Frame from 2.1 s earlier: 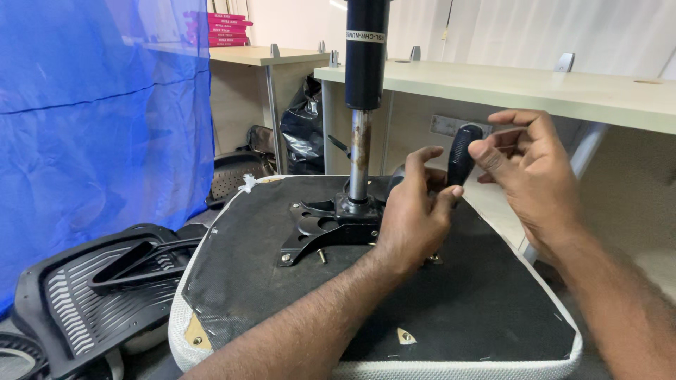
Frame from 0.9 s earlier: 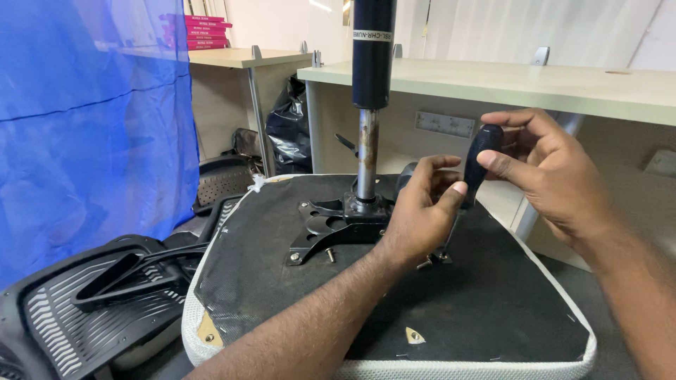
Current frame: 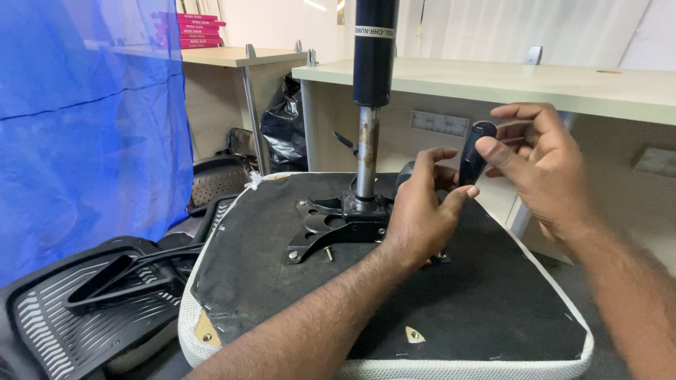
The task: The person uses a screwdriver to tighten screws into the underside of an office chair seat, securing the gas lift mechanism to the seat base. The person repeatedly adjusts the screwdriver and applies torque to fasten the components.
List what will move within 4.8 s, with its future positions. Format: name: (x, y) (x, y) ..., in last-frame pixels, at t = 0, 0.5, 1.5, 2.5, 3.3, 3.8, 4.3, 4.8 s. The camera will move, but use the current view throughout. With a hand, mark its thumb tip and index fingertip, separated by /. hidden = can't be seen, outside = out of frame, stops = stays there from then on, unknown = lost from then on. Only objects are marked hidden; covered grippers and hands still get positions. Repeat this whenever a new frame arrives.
left hand: (474, 187)/(451, 151) (461, 184)/(454, 158) (488, 204)/(452, 155) (463, 193)/(449, 161) (484, 199)/(446, 154) (477, 201)/(444, 153) (469, 194)/(441, 156) (462, 193)/(444, 157)
right hand: (481, 145)/(496, 117) (493, 156)/(478, 119) (464, 159)/(496, 128) (496, 159)/(475, 115) (468, 163)/(483, 127) (458, 161)/(501, 127) (494, 146)/(483, 124) (495, 154)/(476, 121)

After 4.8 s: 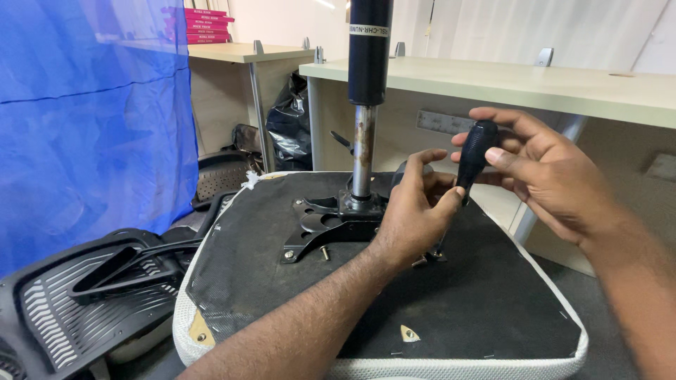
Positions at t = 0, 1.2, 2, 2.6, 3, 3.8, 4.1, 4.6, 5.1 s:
black-handled screwdriver: (470, 169) (463, 169) (466, 171) (470, 178) (463, 167) (463, 170) (460, 172) (462, 180) (464, 170)
left hand: (457, 191)/(441, 155) (456, 189)/(438, 153) (458, 191)/(444, 155) (477, 201)/(447, 155) (457, 190)/(441, 153) (448, 188)/(450, 155) (464, 191)/(447, 151) (473, 197)/(442, 150) (456, 190)/(441, 153)
right hand: (491, 152)/(473, 119) (475, 146)/(483, 126) (468, 163)/(473, 127) (457, 162)/(499, 127) (479, 145)/(483, 119) (474, 156)/(467, 120) (458, 162)/(467, 126) (449, 166)/(490, 130) (477, 150)/(478, 112)

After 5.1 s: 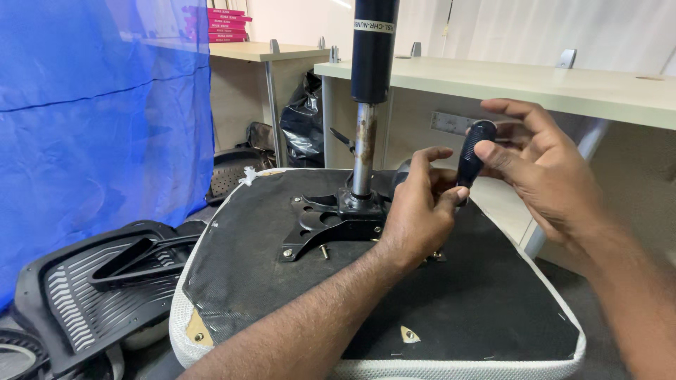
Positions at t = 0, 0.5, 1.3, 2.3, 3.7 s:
left hand: (461, 189)/(446, 152) (455, 183)/(453, 152) (489, 197)/(451, 149) (459, 183)/(447, 152) (480, 198)/(451, 158)
right hand: (482, 148)/(483, 110) (491, 155)/(475, 117) (458, 162)/(485, 122) (492, 147)/(488, 115) (448, 164)/(495, 127)

